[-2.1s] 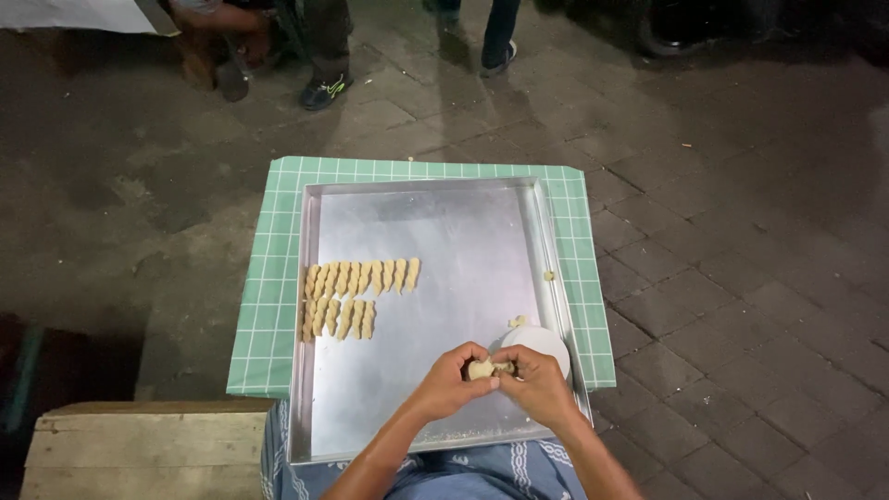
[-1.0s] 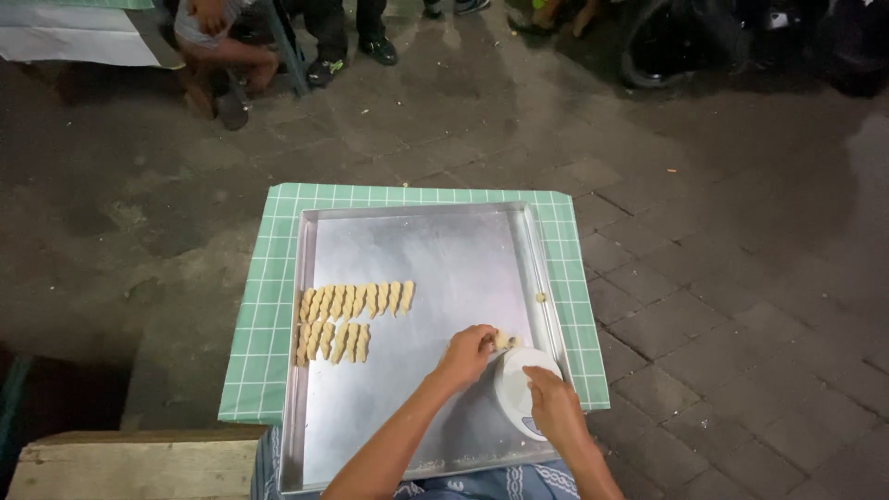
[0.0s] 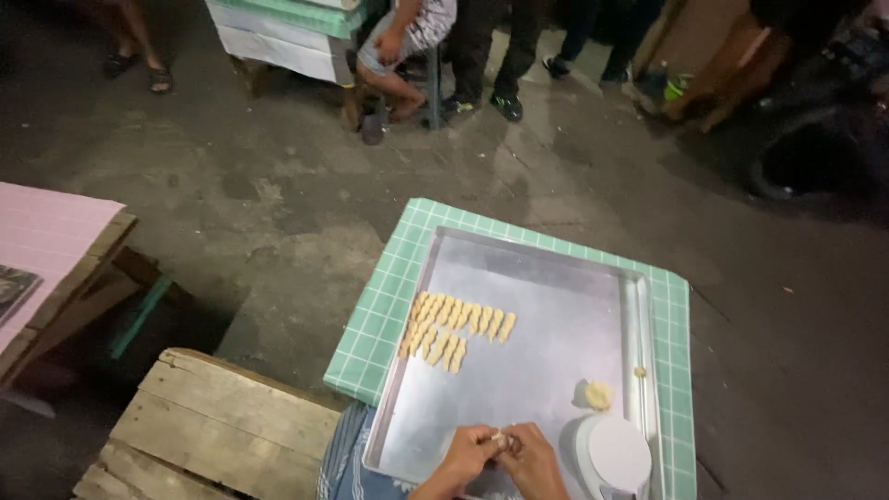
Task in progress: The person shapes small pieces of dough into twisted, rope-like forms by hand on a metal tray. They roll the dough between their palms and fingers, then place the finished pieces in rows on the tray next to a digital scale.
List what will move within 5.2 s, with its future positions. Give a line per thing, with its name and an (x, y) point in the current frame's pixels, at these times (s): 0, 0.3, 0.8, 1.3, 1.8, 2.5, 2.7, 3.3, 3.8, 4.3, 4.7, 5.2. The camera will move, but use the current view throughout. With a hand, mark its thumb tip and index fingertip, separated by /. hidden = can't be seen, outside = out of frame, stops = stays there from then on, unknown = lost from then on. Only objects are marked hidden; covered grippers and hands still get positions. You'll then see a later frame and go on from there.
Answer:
left hand: (507, 439)/(508, 446) (500, 432)/(500, 442) (499, 425)/(505, 429) (499, 427)/(500, 426) (501, 428)/(502, 428) (495, 425)/(500, 428) (501, 427)/(498, 441) (503, 433)/(498, 429) (501, 428)/(506, 434) (500, 427)/(498, 431) (503, 425)/(501, 430) (505, 432)/(504, 432)

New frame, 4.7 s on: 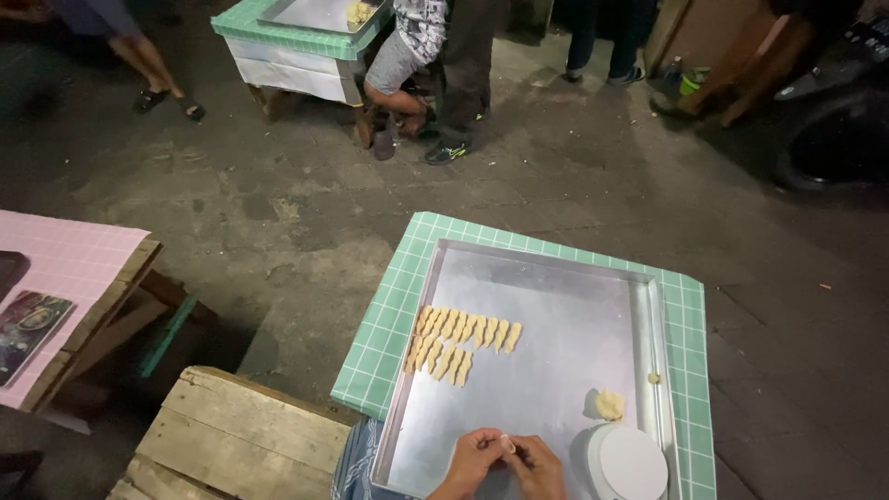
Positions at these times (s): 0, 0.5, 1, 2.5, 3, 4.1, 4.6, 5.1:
small piece of dough: (506, 443) (505, 445) (506, 448) (512, 451) (513, 454) (518, 457) (508, 456) (510, 456)
left hand: (510, 438)/(508, 443) (512, 445)/(511, 446) (511, 451)/(506, 441) (509, 438)/(513, 442) (512, 448)/(516, 441) (517, 450)/(527, 466) (511, 442)/(519, 465) (513, 453)/(521, 452)
right hand: (503, 446)/(502, 442) (507, 453)/(505, 450) (510, 453)/(513, 452) (518, 458)/(505, 443) (513, 458)/(516, 457) (513, 453)/(519, 467) (516, 457)/(507, 459) (517, 458)/(511, 459)

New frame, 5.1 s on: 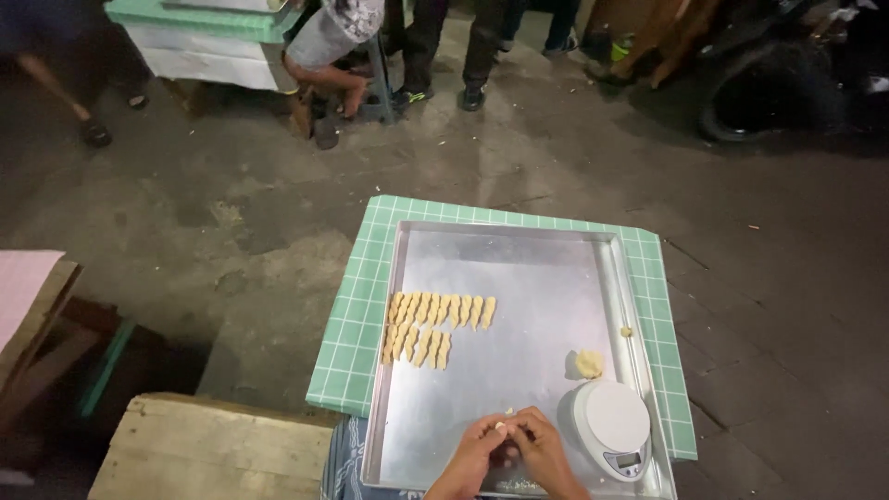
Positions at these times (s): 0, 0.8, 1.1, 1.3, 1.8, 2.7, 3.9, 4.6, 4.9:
right hand: (509, 428)/(502, 430) (503, 433)/(504, 440) (502, 446)/(496, 428) (507, 443)/(498, 435) (503, 441)/(493, 432) (503, 431)/(504, 431) (505, 438)/(506, 441) (509, 441)/(506, 437) (514, 435)/(506, 438)

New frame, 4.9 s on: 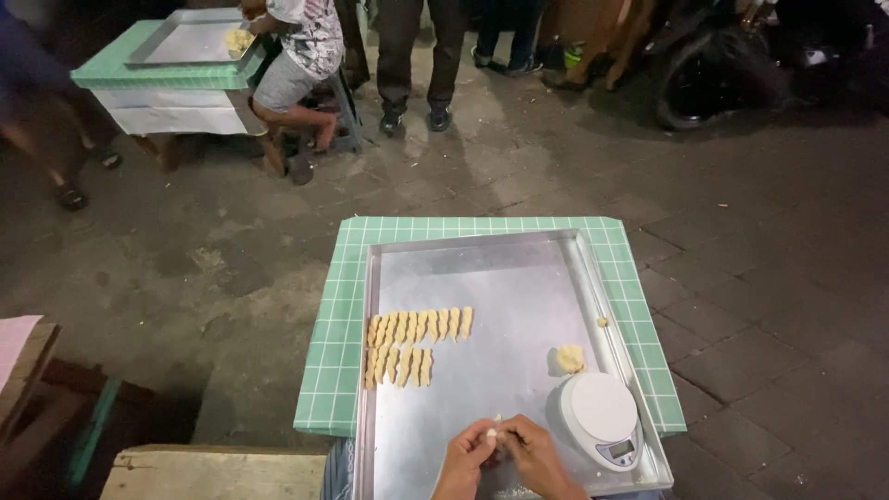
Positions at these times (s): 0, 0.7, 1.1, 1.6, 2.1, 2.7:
left hand: (494, 433)/(498, 423) (496, 430)/(501, 428) (496, 431)/(493, 438) (489, 428)/(498, 433) (498, 432)/(510, 430) (497, 437)/(499, 451)
right hand: (502, 432)/(495, 437) (492, 438)/(495, 433) (492, 446)/(488, 443) (495, 440)/(486, 434) (501, 435)/(499, 438) (493, 449)/(493, 441)

